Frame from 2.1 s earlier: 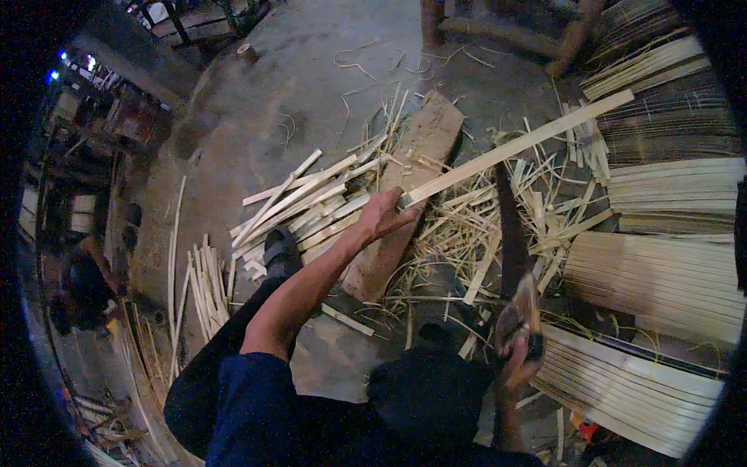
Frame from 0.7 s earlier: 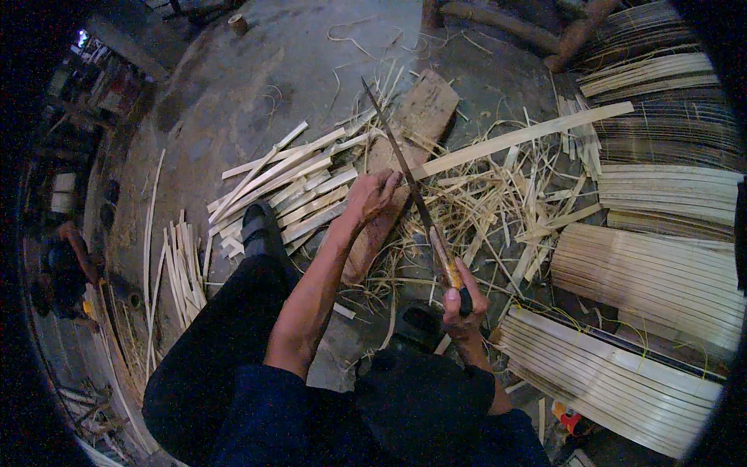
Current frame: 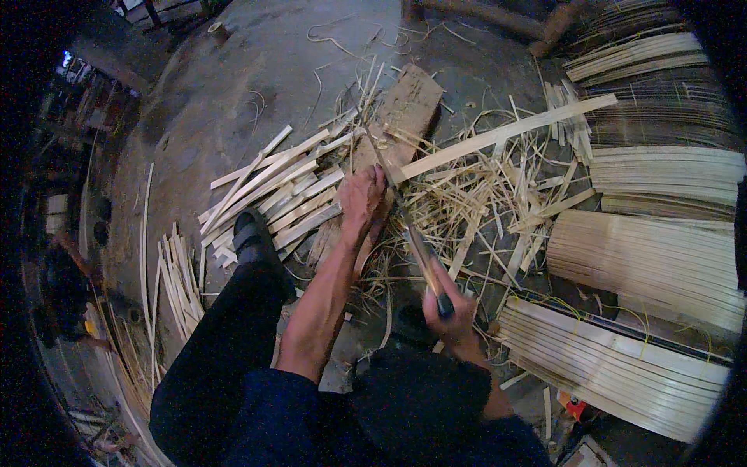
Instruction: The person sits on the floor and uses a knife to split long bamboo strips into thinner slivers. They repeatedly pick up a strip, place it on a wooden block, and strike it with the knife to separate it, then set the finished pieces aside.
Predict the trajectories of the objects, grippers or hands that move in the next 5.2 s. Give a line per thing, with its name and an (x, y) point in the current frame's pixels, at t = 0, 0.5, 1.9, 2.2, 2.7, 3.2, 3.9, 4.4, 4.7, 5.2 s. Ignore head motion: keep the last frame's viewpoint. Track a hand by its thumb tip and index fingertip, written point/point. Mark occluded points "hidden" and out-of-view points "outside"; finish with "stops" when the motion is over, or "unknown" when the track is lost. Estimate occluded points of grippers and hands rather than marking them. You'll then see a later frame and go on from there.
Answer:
hand saw: (403, 210) (391, 192) (402, 201) (516, 217) (523, 218) (509, 202) stops
long pale bamboo strip: (502, 134) (496, 130) (491, 152) (497, 152) (485, 120) (294, 79) (355, 209) (321, 218) (321, 218) (314, 222)
short bamboo strip with gray patch: hidden hidden hidden (349, 214) (349, 214) (277, 236) (336, 285) (250, 233) (248, 233) (221, 245)
left hand: (382, 167)/(376, 178) (374, 167)/(372, 175) (375, 168)/(368, 176) (409, 165)/(400, 144) (388, 117)/(393, 111) (159, 188)/(154, 168) (257, 257)/(256, 239) (239, 254)/(237, 251) (242, 251)/(242, 249) (241, 251)/(243, 247)
right hand: (427, 289)/(440, 256) (418, 272)/(428, 242) (422, 265)/(432, 239) (513, 308)/(522, 286) (469, 294)/(492, 274) (343, 206)/(334, 195) (444, 279)/(436, 263) (364, 215)/(351, 202) (359, 214)/(345, 202) (346, 218)/(333, 206)

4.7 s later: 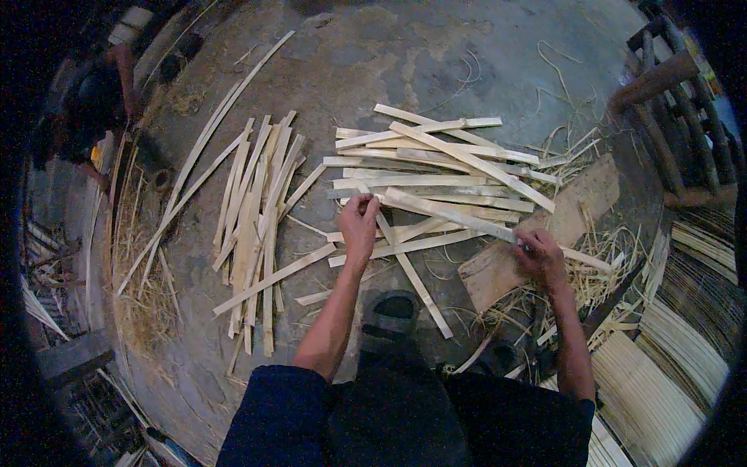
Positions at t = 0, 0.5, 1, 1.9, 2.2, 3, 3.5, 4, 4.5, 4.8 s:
hand saw: (609, 306) (609, 306) (609, 306) (609, 306) (609, 306) (609, 306) (609, 306) (609, 306) (591, 318) (583, 310)
long pale bamboo strip: (488, 230) (485, 231) (491, 233) (513, 237) (512, 236) (546, 239) (541, 247) (565, 250) (583, 218) (574, 214)
short bamboo strip with gray patch: (453, 215) (443, 219) (453, 218) (503, 238) (504, 241) (537, 258) (533, 262) (557, 276) (573, 267) (564, 265)
left hand: (374, 201)/(370, 198) (372, 201)/(372, 196) (369, 200)/(370, 200) (366, 199)/(359, 194) (492, 238)/(491, 204) (540, 251)/(532, 234) (537, 259)/(537, 233) (542, 258)/(553, 234) (543, 228)/(534, 210) (539, 223)/(529, 209)
right hand: (520, 249)/(519, 232) (511, 247)/(510, 230) (505, 247)/(507, 229) (551, 251)/(558, 247) (553, 251)/(563, 247) (558, 255)/(569, 241) (560, 244)/(560, 235) (584, 220)/(583, 211) (542, 364)/(552, 358) (529, 365)/(545, 354)

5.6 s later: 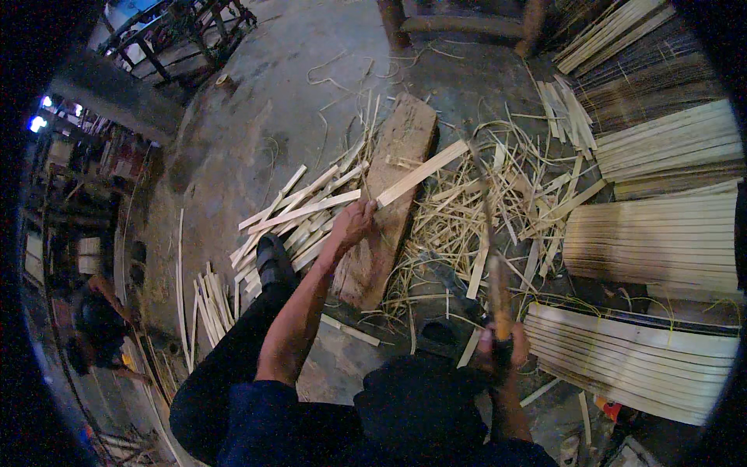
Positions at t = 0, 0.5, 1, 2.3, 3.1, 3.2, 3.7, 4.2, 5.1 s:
hand saw: (493, 245) (399, 237) (386, 222) (497, 189) (481, 186) stops
long pale bamboo strip: (414, 177) (425, 175) (424, 180) (423, 186) (536, 95) (572, 94) hidden hidden hidden
short bamboo strip with gray patch: (321, 237) (327, 245) (328, 242) (323, 239) (222, 247) (235, 267) (276, 271) (279, 245) (271, 237)
wooden plank block: (388, 204) (388, 204) (388, 204) (388, 204) (388, 204) (388, 204) (388, 204) (388, 204) (369, 187)
dark machete knife: (453, 287) (453, 287) (453, 287) (453, 287) (453, 287) (453, 287) hidden hidden (471, 303)
left hand: (372, 202)/(372, 206) (366, 194)/(365, 209) (370, 199)/(368, 214) (374, 200)/(372, 218) (278, 214)/(267, 225) (295, 244)/(289, 257) (345, 248)/(340, 254) (350, 234)/(345, 223) (332, 275)/(329, 238)
right hand: (480, 330)/(492, 322) (425, 317)/(435, 284) (415, 294)/(422, 264) (491, 253)/(507, 228) (530, 131)/(545, 117) (558, 120)/(575, 103) (385, 196)/(382, 183) (344, 178)/(335, 161) (493, 321)/(503, 311)

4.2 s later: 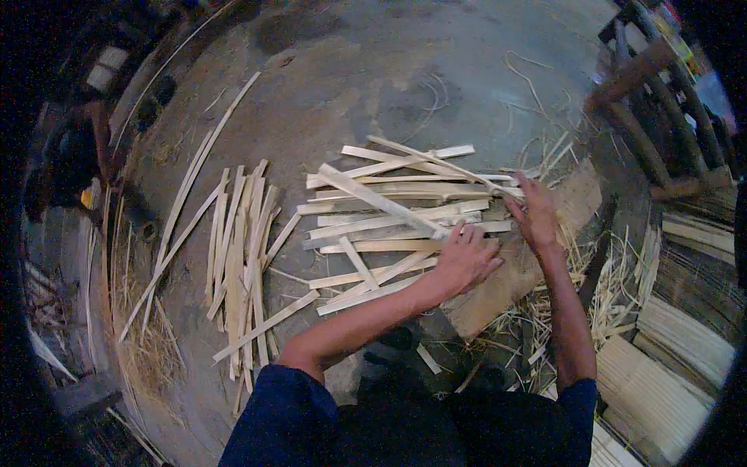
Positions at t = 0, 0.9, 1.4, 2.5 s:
short bamboo strip with gray patch: (383, 202) (369, 183) (369, 183) (445, 182)
wooden plank block: (525, 255) (521, 219) (511, 223) (511, 223)
dark machete knife: hidden (536, 369) (525, 363) (607, 303)
left hand: (495, 261)/(492, 243) (431, 275)/(462, 243) (393, 245)/(387, 221) (452, 140)/(450, 127)
right hand: (516, 199)/(521, 178) (529, 384)/(538, 379) (520, 384)/(535, 379) (553, 347)/(572, 330)

